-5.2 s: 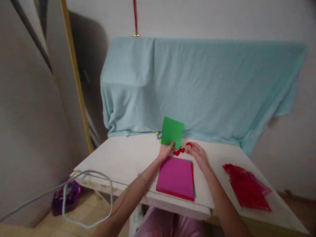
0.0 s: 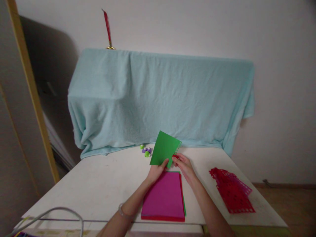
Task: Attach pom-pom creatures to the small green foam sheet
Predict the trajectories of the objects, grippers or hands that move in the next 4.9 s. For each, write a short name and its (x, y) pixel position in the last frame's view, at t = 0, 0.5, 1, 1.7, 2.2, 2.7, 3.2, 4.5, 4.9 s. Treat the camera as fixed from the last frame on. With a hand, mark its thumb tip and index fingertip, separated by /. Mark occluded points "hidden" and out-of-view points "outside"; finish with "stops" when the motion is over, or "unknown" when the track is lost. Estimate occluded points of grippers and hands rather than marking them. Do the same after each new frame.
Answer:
green sheet with punched edge: (165, 148) (163, 148) (162, 147) (151, 145) (140, 146) (134, 146) (143, 144) (157, 144) (156, 142)
small red craft punch: (176, 157) (179, 157) (182, 155) (182, 158) (182, 159) stops
small purple craft punch: hidden hidden hidden hidden (157, 151) (157, 151) (156, 150) (172, 152) (173, 153)
left hand: (168, 159)/(167, 161) (167, 158)/(166, 158) (166, 158)/(166, 158) (155, 153)/(159, 164) (147, 152)/(151, 160) (143, 153)/(147, 161) (147, 152)/(150, 161) (161, 153)/(161, 163) (160, 152)/(160, 164)
right hand: (173, 158)/(173, 155) (180, 153)/(178, 152) (186, 150)/(180, 151) (184, 152)/(183, 154) (179, 160)/(180, 156) (179, 155)/(178, 152) (158, 151)/(155, 149) (170, 153)/(171, 149) (176, 149)/(172, 154)

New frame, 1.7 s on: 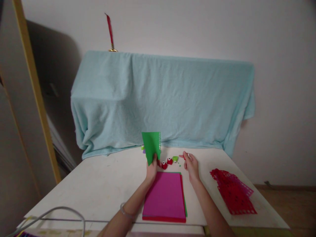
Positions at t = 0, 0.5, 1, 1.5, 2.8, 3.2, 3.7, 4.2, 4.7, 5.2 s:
green sheet with punched edge: (152, 145) (141, 146) (135, 147) (143, 145) (158, 145) stops
small purple craft punch: hidden (158, 152) (158, 152) (156, 151) (173, 152) (174, 154) (171, 155) stops
left hand: (156, 154)/(160, 164) (148, 153)/(152, 161) (144, 154)/(148, 161) (148, 153)/(151, 162) (162, 154)/(162, 164) stops
right hand: (185, 153)/(183, 155) (180, 161)/(181, 157) (180, 156)/(178, 153) (159, 152)/(156, 150) (171, 154)/(172, 149) (177, 150)/(173, 155) (174, 151)/(173, 158) (173, 151)/(172, 159) (173, 151)/(173, 158) (170, 152)/(171, 159)

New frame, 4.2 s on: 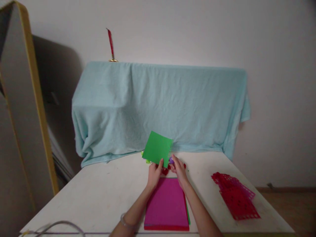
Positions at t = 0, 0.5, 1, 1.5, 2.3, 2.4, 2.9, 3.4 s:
green sheet with punched edge: (157, 148) (157, 149) (157, 149) (160, 148) (164, 150) stops
right hand: (173, 156)/(173, 164) (173, 155)/(173, 163) (171, 157)/(171, 163) (167, 160)/(168, 165) (166, 161)/(169, 166) stops

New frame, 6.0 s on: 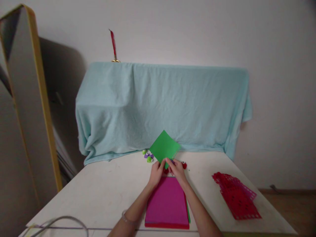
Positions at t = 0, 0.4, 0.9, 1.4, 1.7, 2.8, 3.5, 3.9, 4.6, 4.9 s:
green sheet with punched edge: (165, 147) (159, 147) (153, 148) (156, 150) (156, 149) (158, 151) (159, 151) (157, 150) (156, 158) (155, 157)
right hand: (167, 159)/(168, 166) (174, 155)/(170, 164) (181, 153)/(174, 162) (179, 153)/(176, 163) (177, 154)/(177, 164) (173, 156)/(175, 166) (172, 157)/(174, 166) (168, 159)/(169, 167) (164, 163)/(167, 167) (165, 162)/(167, 166)

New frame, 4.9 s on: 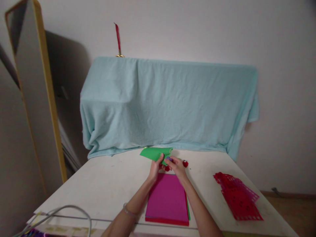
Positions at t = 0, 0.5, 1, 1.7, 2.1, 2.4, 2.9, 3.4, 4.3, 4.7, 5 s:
small purple craft punch: (169, 160) (170, 161) (169, 160) (169, 161) (169, 161) (170, 161) (170, 161) (171, 160) (177, 156) stops
right hand: (166, 159)/(168, 164) (166, 161)/(169, 165) (166, 160)/(167, 163) (165, 162)/(166, 163) (165, 161)/(166, 163) (165, 160)/(167, 164) (166, 160)/(167, 163) (167, 158)/(167, 164) (181, 151)/(173, 156) stops

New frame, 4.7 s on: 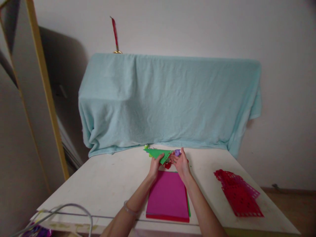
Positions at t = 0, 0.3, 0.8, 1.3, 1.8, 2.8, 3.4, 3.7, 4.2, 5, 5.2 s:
green sheet with punched edge: (159, 154) (159, 154) (158, 154) (160, 153) (165, 150) (171, 152) (173, 153) (173, 152) (172, 154) (161, 144) (159, 144)
small purple craft punch: (178, 153) (176, 152) (177, 153) (176, 154) (182, 153) (187, 150) (188, 151) (187, 151) (185, 150) (178, 154) (178, 154)
left hand: (164, 154)/(165, 156) (164, 154)/(164, 155) (163, 155)/(163, 153) (165, 156)/(163, 152) (166, 154)/(167, 158) (170, 158)/(167, 168) (165, 153)/(165, 158) (165, 154)/(166, 157) (174, 163)/(171, 174) (163, 153)/(164, 161) (165, 154)/(165, 158)
right hand: (182, 148)/(174, 153) (181, 148)/(173, 153) (182, 148)/(175, 152) (179, 149)/(174, 151) (184, 149)/(181, 150) (191, 147)/(184, 148) (191, 148)/(185, 148) (190, 148)/(185, 147) (187, 147)/(182, 147) (180, 149)/(175, 153) (180, 149)/(175, 153)

